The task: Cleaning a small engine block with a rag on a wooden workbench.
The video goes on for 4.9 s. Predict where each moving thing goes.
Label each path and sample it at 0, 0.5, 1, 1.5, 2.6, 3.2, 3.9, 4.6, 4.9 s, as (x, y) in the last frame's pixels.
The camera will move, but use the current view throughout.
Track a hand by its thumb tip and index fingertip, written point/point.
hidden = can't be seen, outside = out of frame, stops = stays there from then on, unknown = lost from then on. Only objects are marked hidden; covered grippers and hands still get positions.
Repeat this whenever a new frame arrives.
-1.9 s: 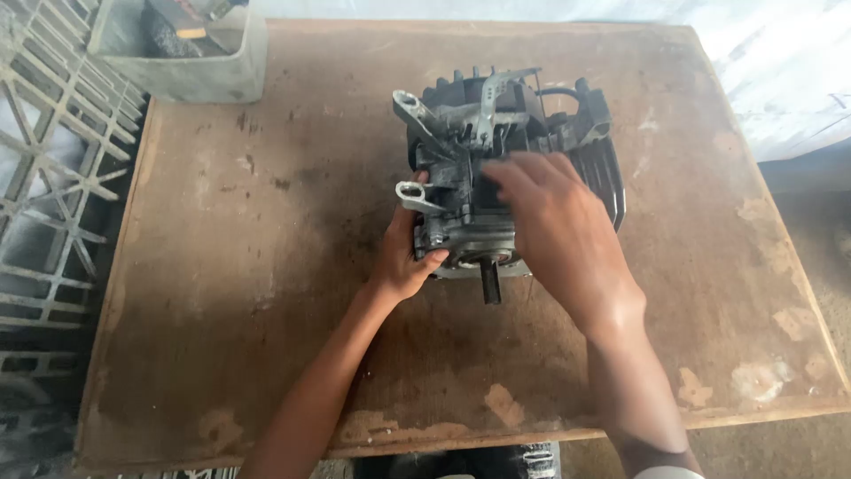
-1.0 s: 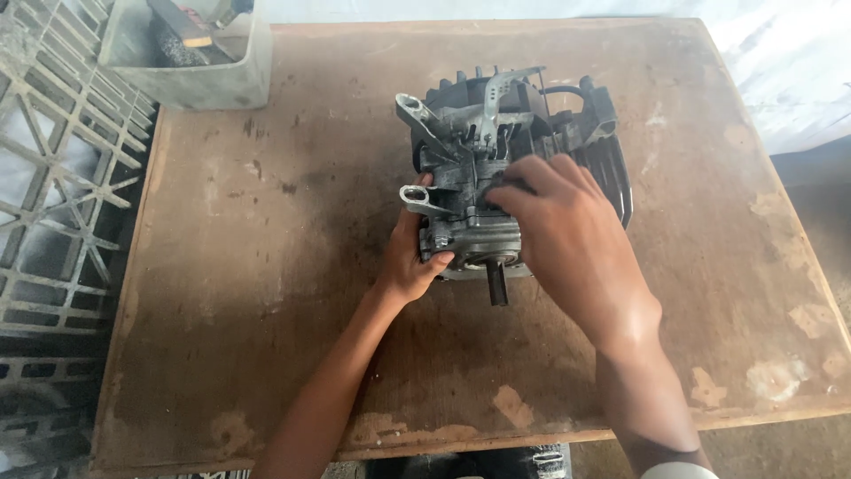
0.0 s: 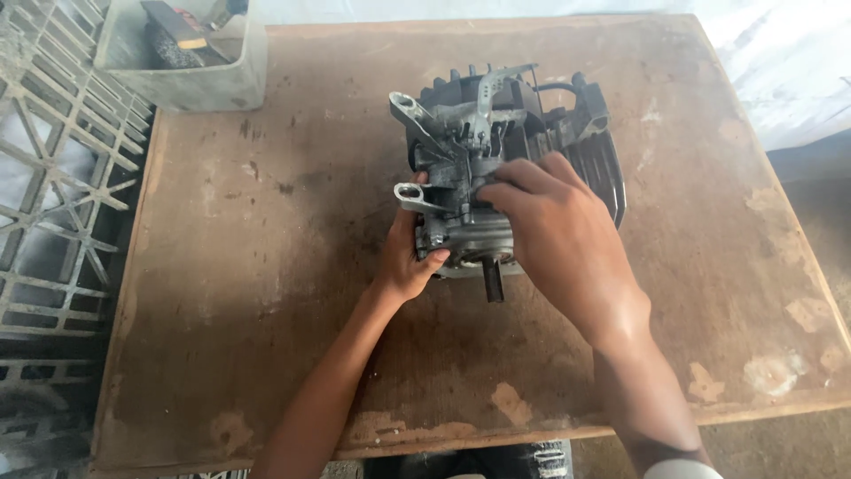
dark grey rag: (491, 190) (492, 188) (493, 199) (510, 189) (500, 195) (486, 207) (490, 216) (486, 216) (500, 212)
right hand: (521, 218)/(485, 192) (509, 181)/(487, 167) (500, 202)/(490, 190) (533, 222)/(490, 200) (537, 219)/(481, 197) (519, 219)/(478, 190) (501, 222)/(476, 198) (501, 224)/(474, 203) (502, 218)/(487, 195)

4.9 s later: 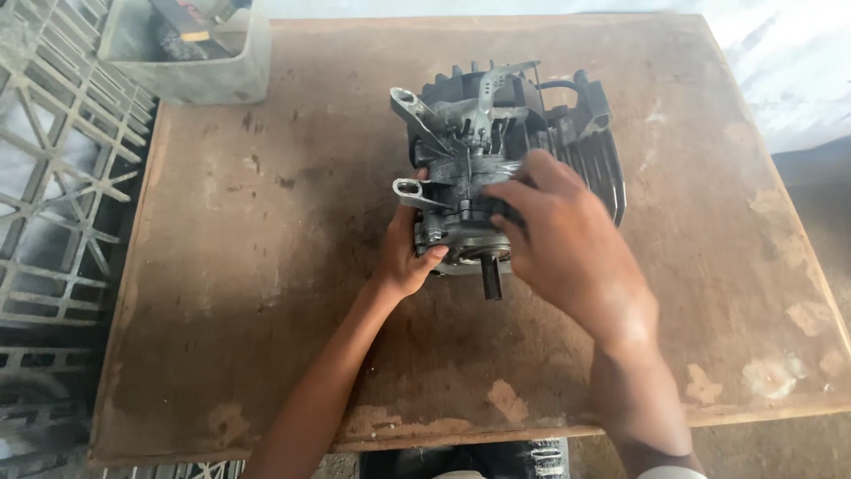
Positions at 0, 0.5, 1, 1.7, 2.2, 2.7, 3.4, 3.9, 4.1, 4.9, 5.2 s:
dark grey rag: (497, 209) (503, 211) (523, 214) (515, 216) (504, 217) (538, 217) (525, 216) (496, 216) (518, 218) stops
right hand: (499, 215)/(484, 192) (499, 219)/(476, 192) (516, 217)/(498, 193) (511, 212)/(491, 192) (500, 221)/(480, 191) (531, 227)/(509, 196) (527, 225)/(511, 199) (508, 208)/(483, 196) (509, 222)/(490, 202) (520, 233)/(491, 194) (510, 229)/(491, 197)

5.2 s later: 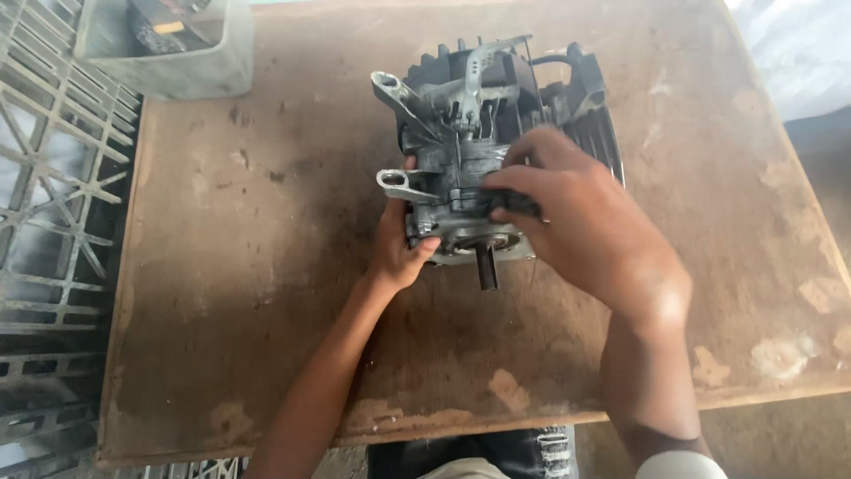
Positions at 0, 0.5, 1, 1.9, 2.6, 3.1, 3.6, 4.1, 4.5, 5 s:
dark grey rag: (512, 202) (498, 199) (494, 193) (492, 207) (516, 199) (484, 207) (496, 202) (510, 199) (487, 205) (490, 203)
right hand: (505, 217)/(484, 185) (494, 211)/(462, 174) (484, 203)/(463, 163) (491, 215)/(460, 188) (523, 213)/(484, 186) (495, 214)/(449, 185) (494, 214)/(469, 186) (503, 212)/(482, 187) (500, 220)/(460, 181) (488, 216)/(467, 185)

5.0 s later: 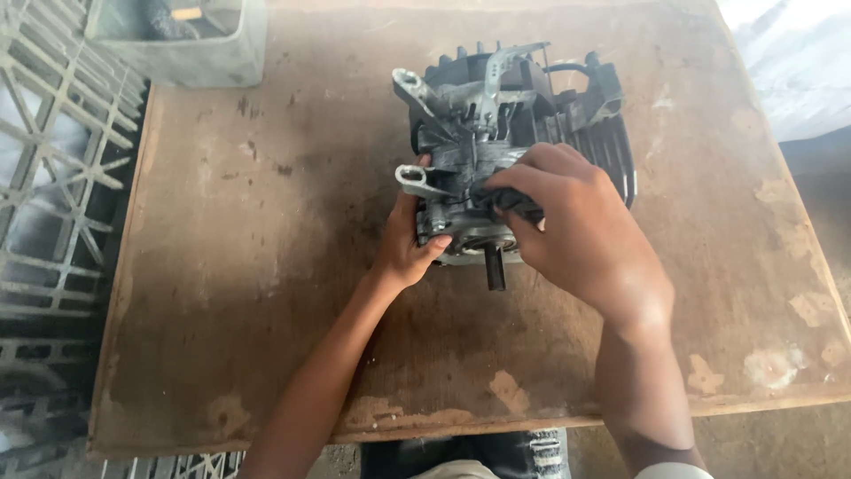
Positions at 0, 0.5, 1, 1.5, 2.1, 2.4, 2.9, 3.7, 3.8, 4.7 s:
dark grey rag: (511, 204) (529, 203) (501, 205) (510, 207) (505, 200) (527, 197) (494, 203) (485, 207) (507, 205) (535, 205)
right hand: (508, 217)/(489, 184) (524, 215)/(499, 185) (504, 210)/(487, 181) (512, 212)/(489, 187) (512, 206)/(491, 181) (522, 199)/(502, 180) (497, 212)/(480, 184) (499, 219)/(475, 184) (512, 213)/(481, 184) (532, 221)/(506, 188)

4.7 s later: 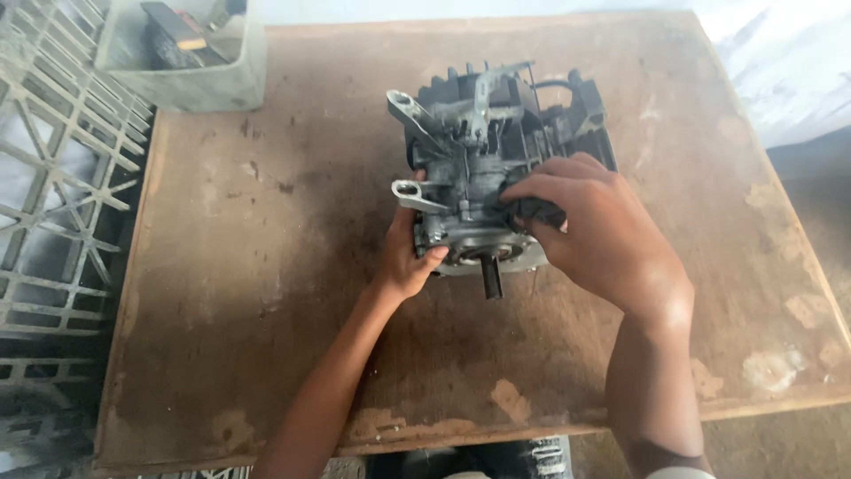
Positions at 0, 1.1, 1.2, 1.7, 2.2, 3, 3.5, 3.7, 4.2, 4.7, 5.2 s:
dark grey rag: (533, 212) (494, 230) (519, 222) (539, 212) (526, 219) (534, 258) (530, 240) (517, 233) (482, 257) (473, 242) (481, 224)
right hand: (531, 227)/(504, 195) (507, 251)/(477, 215) (524, 236)/(494, 205) (545, 229)/(511, 197) (532, 230)/(502, 200) (545, 273)/(535, 245) (556, 197)/(550, 181) (528, 171)/(531, 141) (497, 232)/(485, 213) (491, 229)/(489, 185) (480, 219)/(484, 180)

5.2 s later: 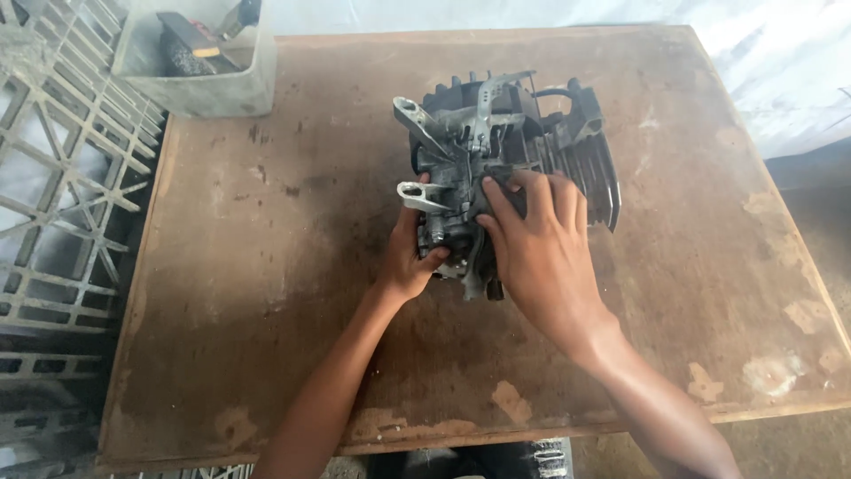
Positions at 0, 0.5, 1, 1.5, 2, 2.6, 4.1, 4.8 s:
right hand: (486, 218)/(490, 180) (458, 225)/(493, 180) (451, 277)/(500, 205) (449, 247)/(490, 185) (447, 240)/(493, 176) (451, 270)/(499, 200) (447, 236)/(495, 172) (446, 265)/(501, 186)

